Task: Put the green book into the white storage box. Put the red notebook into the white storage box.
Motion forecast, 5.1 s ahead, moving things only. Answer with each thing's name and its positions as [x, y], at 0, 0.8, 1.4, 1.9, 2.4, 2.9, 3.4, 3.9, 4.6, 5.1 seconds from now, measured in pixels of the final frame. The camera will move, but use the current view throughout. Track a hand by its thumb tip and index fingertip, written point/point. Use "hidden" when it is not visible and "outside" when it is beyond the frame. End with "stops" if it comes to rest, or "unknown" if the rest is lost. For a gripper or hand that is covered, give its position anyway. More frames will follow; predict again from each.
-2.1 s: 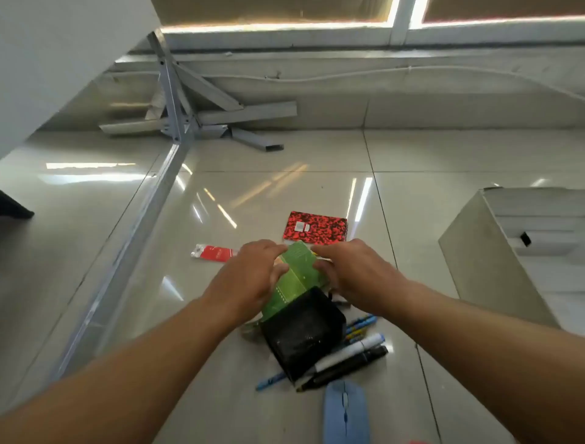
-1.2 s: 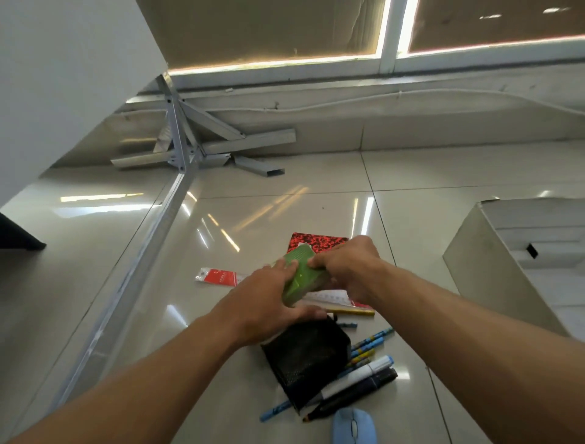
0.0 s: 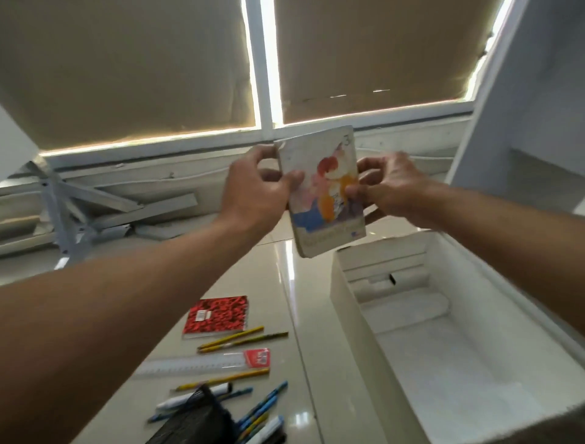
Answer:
green book with illustrated cover: [323, 191] [372, 267] [369, 273] [373, 276] stops
red patterned notebook: [217, 315] [217, 315] [217, 315] [217, 315] [217, 317] [218, 293] [257, 238] [351, 223] [427, 258] [426, 260]
left hand: [299, 169]/[286, 152] [355, 235]/[356, 236] [344, 243]/[346, 240] [223, 302]/[216, 289] [199, 327]/[198, 319] [223, 320]/[197, 278] [249, 232]/[240, 210] [342, 186]/[338, 184] [416, 234]/[416, 236] [410, 229]/[412, 236]
right hand: [344, 189]/[346, 181] [395, 263]/[388, 256] [391, 268]/[398, 257] [238, 300]/[238, 305] [237, 313]/[249, 306] [231, 293]/[240, 288] [279, 252]/[286, 237] [366, 248]/[374, 232] [420, 260]/[431, 263] [414, 279]/[407, 271]

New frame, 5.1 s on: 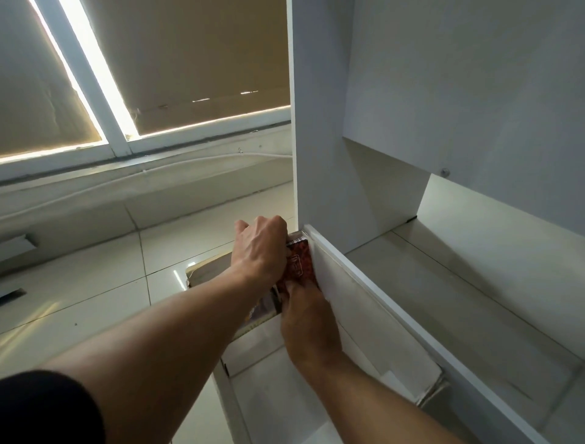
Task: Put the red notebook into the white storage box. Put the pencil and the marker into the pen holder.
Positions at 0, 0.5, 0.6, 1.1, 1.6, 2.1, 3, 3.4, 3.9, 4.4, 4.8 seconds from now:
red patterned notebook: [296, 264] [293, 275] [293, 274] [292, 274] [286, 279] [286, 279] hidden hidden hidden hidden hidden
left hand: [272, 235]/[277, 241] [278, 245]/[278, 251] [277, 245]/[278, 247] [275, 289]/[282, 258] [45, 274]/[65, 248] outside outside outside outside outside outside
right hand: [283, 288]/[280, 280] [289, 316]/[280, 303] [289, 317]/[281, 303] [287, 320]/[283, 294] [82, 272]/[89, 270] outside outside outside outside outside outside

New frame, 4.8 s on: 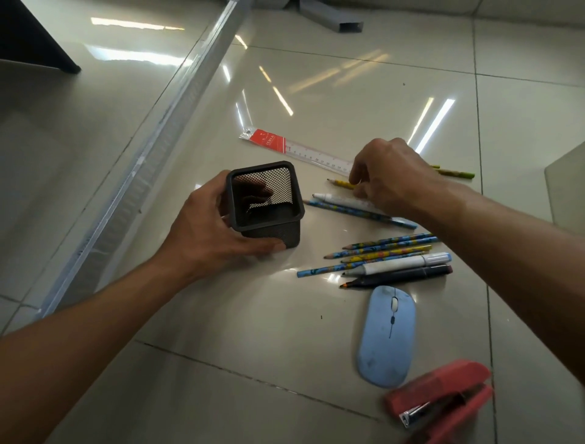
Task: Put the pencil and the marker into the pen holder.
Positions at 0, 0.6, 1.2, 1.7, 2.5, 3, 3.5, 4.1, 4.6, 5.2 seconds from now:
black mesh pen holder: [266, 205] [266, 204] [268, 205] [275, 206] [271, 216] [270, 215] [267, 205] [262, 204] stops
yellow and blue pencil pair: [356, 200] [325, 205] [326, 136] [248, 154] [245, 181] stops
yellow and yellow-green pencil pair: [448, 172] [448, 172] [448, 172] [448, 172] [448, 172] [448, 172] [448, 172] [400, 163] [397, 163] [399, 146]
right hand: [357, 188]/[355, 179] [338, 198]/[335, 193] [331, 140]/[327, 133] [232, 135]/[230, 131] [232, 167]/[227, 162] [225, 162]/[226, 145] [341, 127]/[339, 124] [418, 158]/[417, 148] [416, 162]/[418, 155] [418, 146]/[412, 137]

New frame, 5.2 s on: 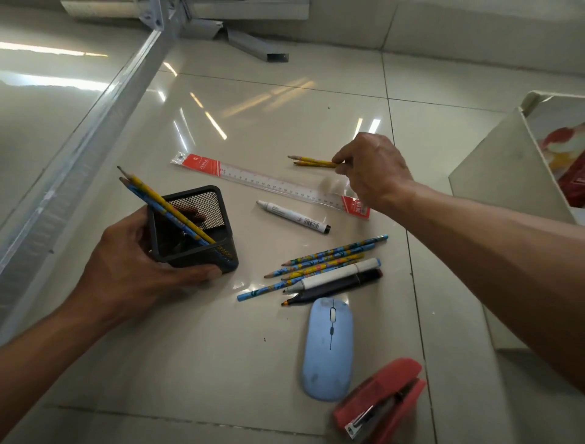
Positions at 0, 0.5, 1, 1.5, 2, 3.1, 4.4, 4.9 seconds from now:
yellow and yellow-green pencil pair: [327, 164] [328, 145] [327, 137] [300, 102] [215, 93] [169, 187] [184, 219] [184, 219]
blue patterned pencil pair: [327, 256] [327, 256] [327, 256] [327, 256] [327, 256] [327, 256] [302, 261] [303, 261]
left hand: [213, 281]/[199, 217] [208, 285]/[192, 213] [195, 287]/[182, 220] [212, 283]/[198, 223] [215, 274]/[195, 214] [212, 266]/[189, 213] [214, 274]/[193, 213] [218, 273]/[198, 212]
right hand: [343, 163]/[337, 155] [346, 141]/[339, 137] [341, 129]/[336, 132] [310, 111]/[309, 107] [219, 112]/[218, 99] [176, 195]/[185, 182] [306, 261]/[296, 256] [312, 265]/[300, 256]

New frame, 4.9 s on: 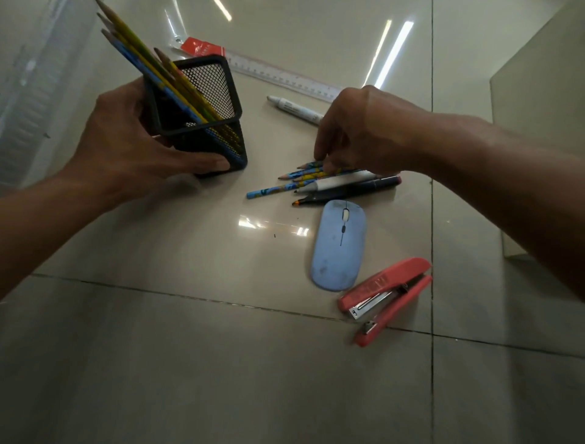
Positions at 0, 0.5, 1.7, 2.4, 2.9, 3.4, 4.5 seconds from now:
blue patterned pencil pair: [315, 168] [314, 164] hidden [190, 38] [192, 57] [181, 62] [178, 64]
long blue and short yellow pencil pair: [302, 183] [302, 183] [302, 183] [302, 183] [302, 183] [302, 183] [317, 181]
right hand: [326, 167]/[314, 158] [316, 160]/[303, 155] unknown

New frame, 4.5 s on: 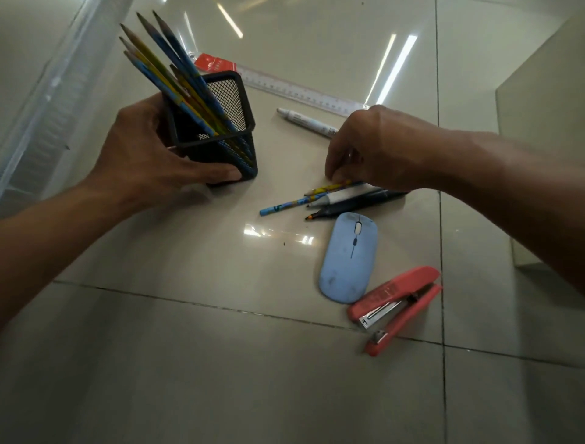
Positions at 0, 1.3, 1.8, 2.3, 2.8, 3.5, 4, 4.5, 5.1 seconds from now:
long blue and short yellow pencil pair: [326, 190] [311, 200] [286, 214] [281, 208] [300, 179] [281, 184] [295, 162] [289, 156] [280, 38]
right hand: [338, 175]/[326, 176] [307, 156]/[305, 157] [295, 207]/[291, 196] [293, 187]/[284, 185] [321, 165]/[310, 159] [285, 164]/[291, 161] [298, 171]/[298, 158] [294, 164]/[309, 158] [290, 62]/[298, 64]

